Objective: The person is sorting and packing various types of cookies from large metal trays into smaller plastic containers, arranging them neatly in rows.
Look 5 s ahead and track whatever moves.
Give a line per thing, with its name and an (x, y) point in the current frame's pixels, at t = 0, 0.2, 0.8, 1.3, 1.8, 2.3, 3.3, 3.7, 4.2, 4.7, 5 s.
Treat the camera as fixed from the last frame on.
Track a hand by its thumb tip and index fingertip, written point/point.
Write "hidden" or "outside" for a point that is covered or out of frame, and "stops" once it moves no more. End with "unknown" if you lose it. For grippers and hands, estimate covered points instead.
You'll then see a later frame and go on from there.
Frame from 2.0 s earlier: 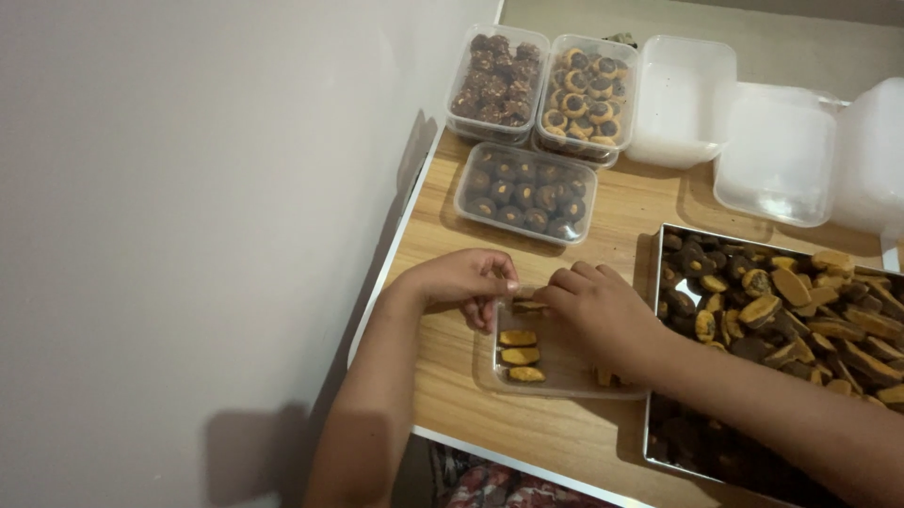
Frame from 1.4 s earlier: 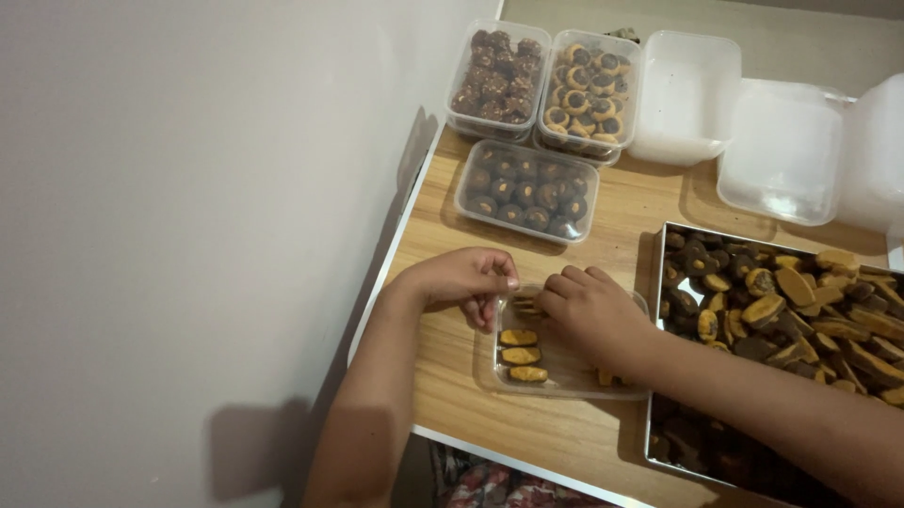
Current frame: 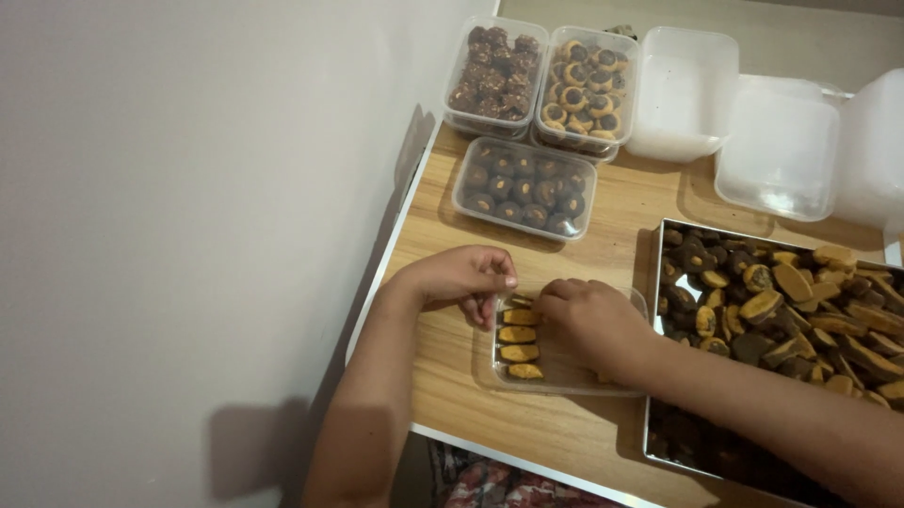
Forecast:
oblong cookie with dark-streaked yellow top: hidden hidden hidden hidden hidden (577, 311) (576, 312) (576, 312) (569, 321) (558, 303) (556, 303)
right hand: (547, 318)/(541, 310) (550, 317)/(537, 298) (553, 314)/(548, 307) (547, 321)/(530, 312) (586, 339)/(566, 330) (553, 383)/(543, 383) (584, 310)/(565, 300) (590, 325)/(584, 313) (579, 329)/(574, 314) (565, 308)/(565, 310) (571, 311)/(566, 311)

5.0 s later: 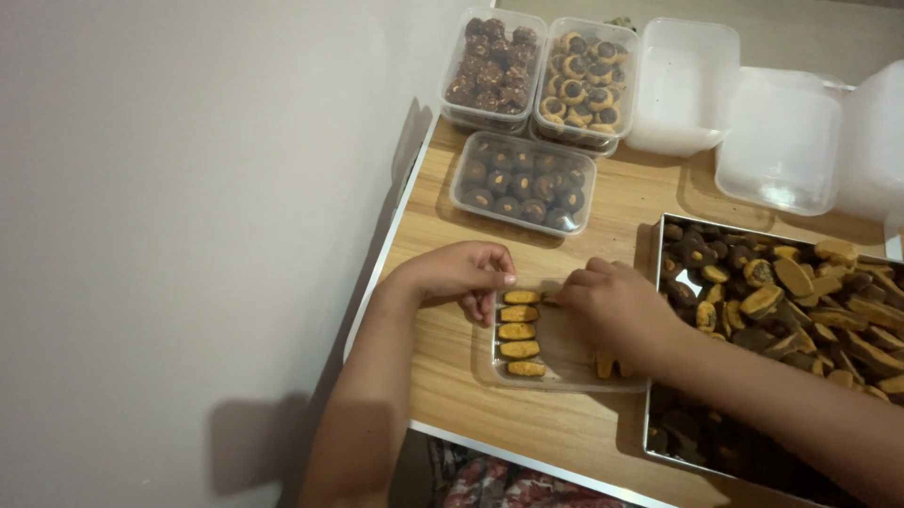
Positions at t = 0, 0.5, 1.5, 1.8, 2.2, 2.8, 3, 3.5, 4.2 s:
oblong yellow-topped chocolate cookie: hidden (600, 317) (558, 318) stops
oblong yellow-topped chocolate cookie: (605, 364) (605, 364) (605, 364) (605, 364) (598, 360) (560, 332) stops
oblong yellow-topped chocolate cookie: (626, 368) (626, 368) (626, 368) (626, 368) (626, 368) (626, 368) (626, 368) (617, 363) (605, 355)
right hand: (571, 306)/(567, 306) (606, 317)/(602, 313) (569, 323)/(565, 319) (571, 317)/(563, 317) (611, 360)/(601, 343) (570, 336)/(572, 327) (585, 337)/(592, 325) (615, 359)/(600, 350) (608, 362)/(605, 334)

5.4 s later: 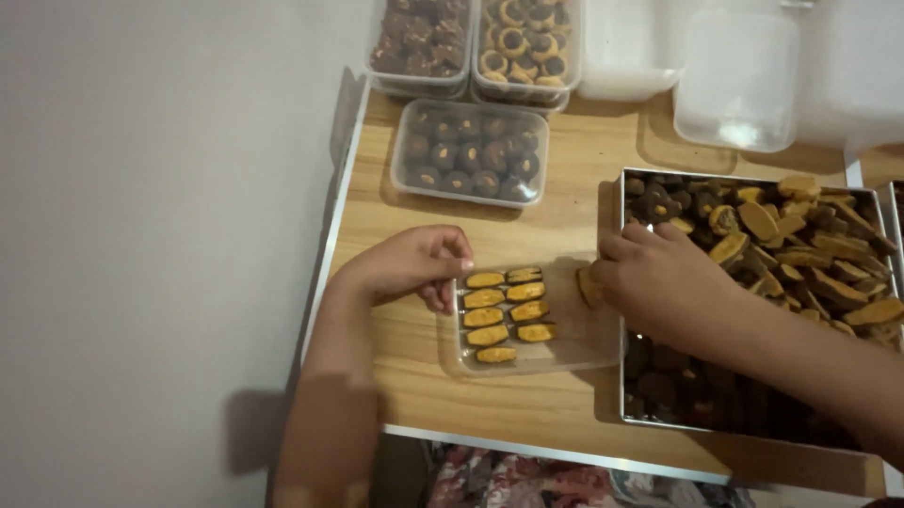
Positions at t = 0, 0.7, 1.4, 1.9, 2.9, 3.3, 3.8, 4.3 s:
oblong yellow-topped chocolate cookie: (588, 285) hidden hidden hidden (550, 358) (537, 359) stops
right hand: (608, 288)/(615, 285) (590, 292)/(588, 289) (581, 292)/(574, 287) (578, 325)/(565, 303) (580, 364)/(558, 360) (561, 361)/(553, 358) (657, 298)/(649, 297) (754, 275)/(728, 257)

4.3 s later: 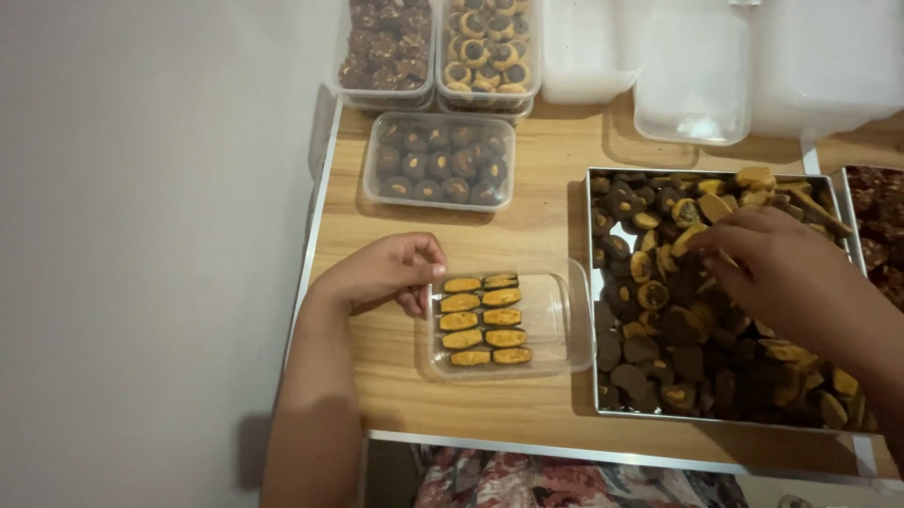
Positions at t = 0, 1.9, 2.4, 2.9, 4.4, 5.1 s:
clear plastic container for oblong cookies: (510, 317) (508, 321) (511, 316) (502, 323) (471, 323) (472, 321)
left hand: (447, 273)/(440, 273) (453, 270)/(450, 268) (459, 266)/(450, 268) (451, 272)/(441, 276) (412, 280)/(414, 283) (416, 276)/(415, 278)

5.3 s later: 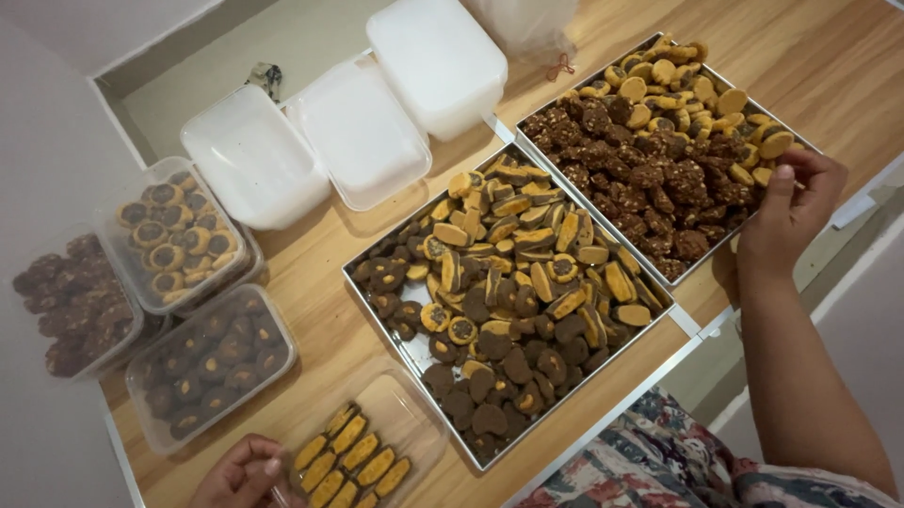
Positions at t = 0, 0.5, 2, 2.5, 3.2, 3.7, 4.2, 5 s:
left hand: (278, 460)/(284, 456) (279, 459)/(284, 457) (294, 450)/(297, 452) (294, 450)/(298, 454) (292, 458)/(297, 456) (286, 449)/(291, 451) stops
right hand: (790, 166)/(790, 159) (787, 165)/(786, 160) (771, 176)/(779, 162) (772, 175)/(781, 162) (772, 174)/(779, 164) stops

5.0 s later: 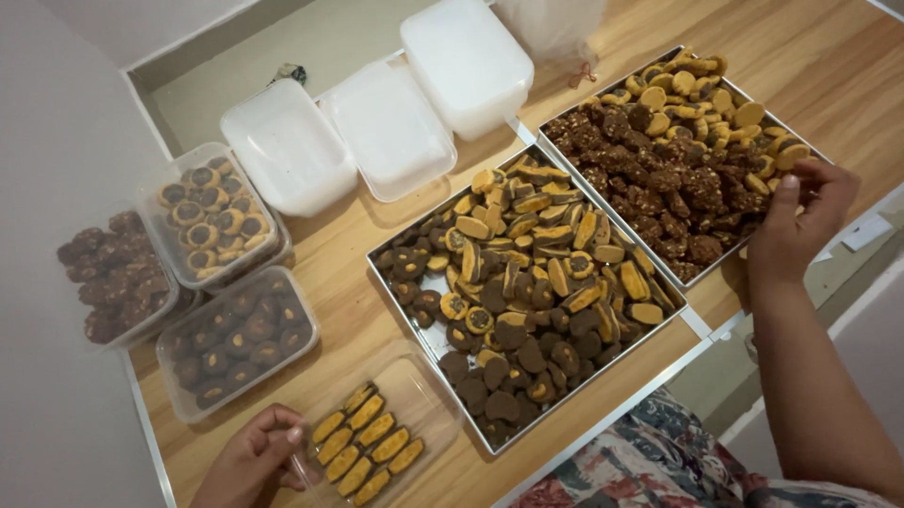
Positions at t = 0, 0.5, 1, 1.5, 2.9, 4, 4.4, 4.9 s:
right hand: (795, 176)/(800, 169) (796, 177)/(799, 169) (793, 178)/(797, 170) (794, 179)/(797, 170) (792, 182)/(796, 174) (789, 188)/(789, 180) stops

